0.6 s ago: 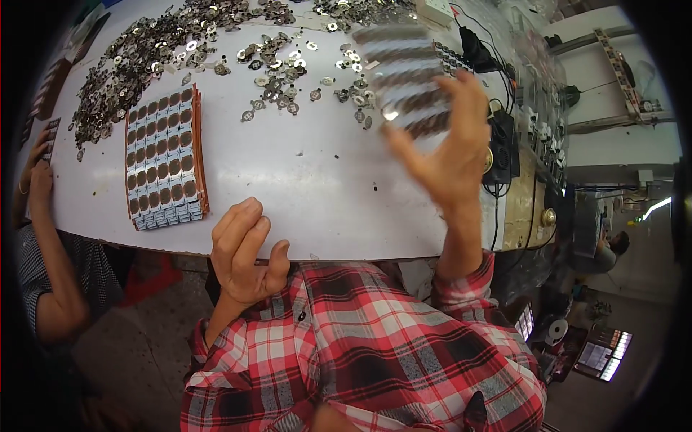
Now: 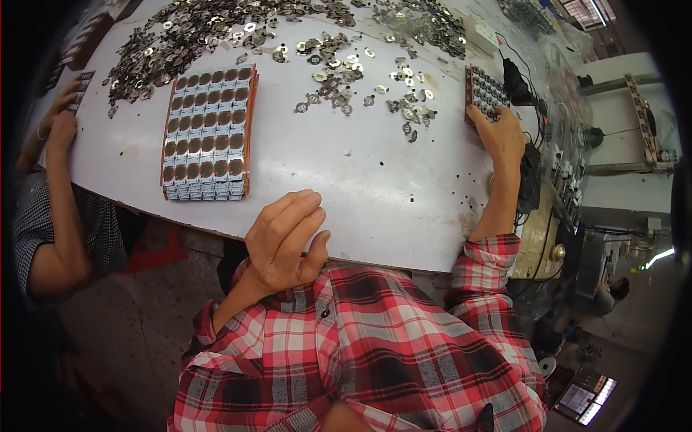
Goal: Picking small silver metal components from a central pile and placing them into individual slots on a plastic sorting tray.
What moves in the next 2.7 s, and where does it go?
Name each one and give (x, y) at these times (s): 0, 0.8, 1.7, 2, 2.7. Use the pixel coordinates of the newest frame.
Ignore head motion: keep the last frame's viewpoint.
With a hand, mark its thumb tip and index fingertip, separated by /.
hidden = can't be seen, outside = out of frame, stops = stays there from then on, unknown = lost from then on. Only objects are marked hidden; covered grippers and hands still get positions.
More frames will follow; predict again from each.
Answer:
empty pale tray with brown circles: (206, 126) (216, 127) (209, 152) (257, 236) (281, 228)
left hand: (321, 227)/(319, 210) (186, 169)/(172, 170) (140, 208)/(148, 215) (193, 282)/(196, 288) (217, 277)/(219, 279)
right hand: (468, 109)/(499, 111) (382, 135)/(386, 119) (386, 132)/(382, 120) (329, 181)/(324, 174) (337, 163)/(333, 157)

